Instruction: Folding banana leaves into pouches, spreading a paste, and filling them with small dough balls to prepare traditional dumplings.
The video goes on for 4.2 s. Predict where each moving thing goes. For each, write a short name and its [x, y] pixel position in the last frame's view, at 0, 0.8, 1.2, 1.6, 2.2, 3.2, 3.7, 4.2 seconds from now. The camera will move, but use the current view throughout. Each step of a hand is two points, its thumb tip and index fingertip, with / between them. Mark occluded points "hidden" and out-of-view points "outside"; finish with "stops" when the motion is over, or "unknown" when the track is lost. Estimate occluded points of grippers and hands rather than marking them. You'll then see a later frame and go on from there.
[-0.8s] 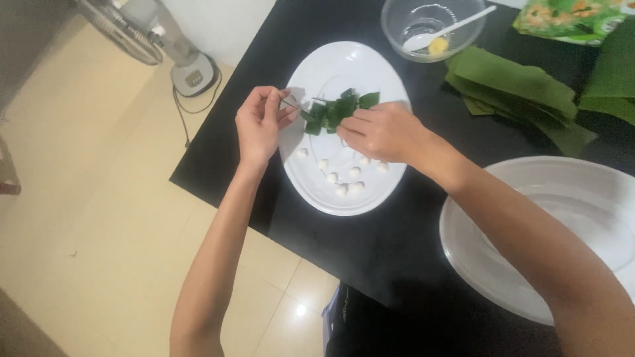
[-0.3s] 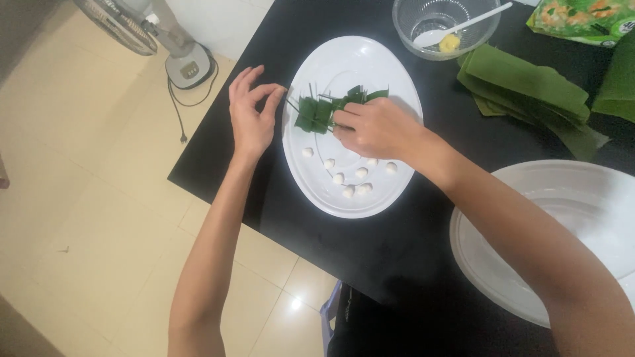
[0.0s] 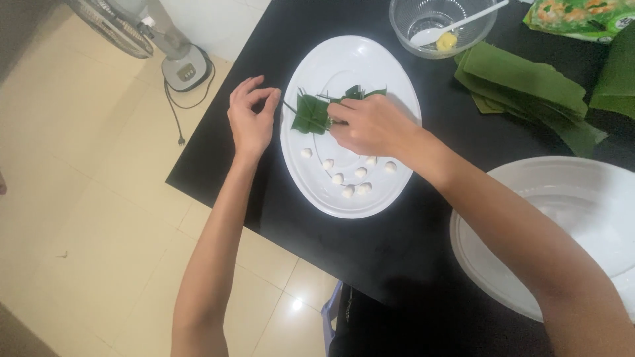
cut banana leaf strip: [523, 78] [523, 78] [523, 78] [541, 79] [578, 68] outside outside [602, 251]
cut banana leaf strip: hidden hidden hidden hidden [556, 90] [593, 157] [612, 104] [589, 101]
left hand: [275, 92]/[276, 93] [227, 110]/[246, 135] [426, 105]/[429, 156] [496, 201]/[490, 218] [465, 200]/[463, 202] [582, 141]/[568, 142] [629, 112]/[578, 118] [573, 233]/[543, 256]
right hand: [336, 124]/[354, 133] [555, 64]/[556, 99] [552, 84]/[566, 77] [530, 94]/[556, 62] [604, 47]/[591, 46] outside outside outside

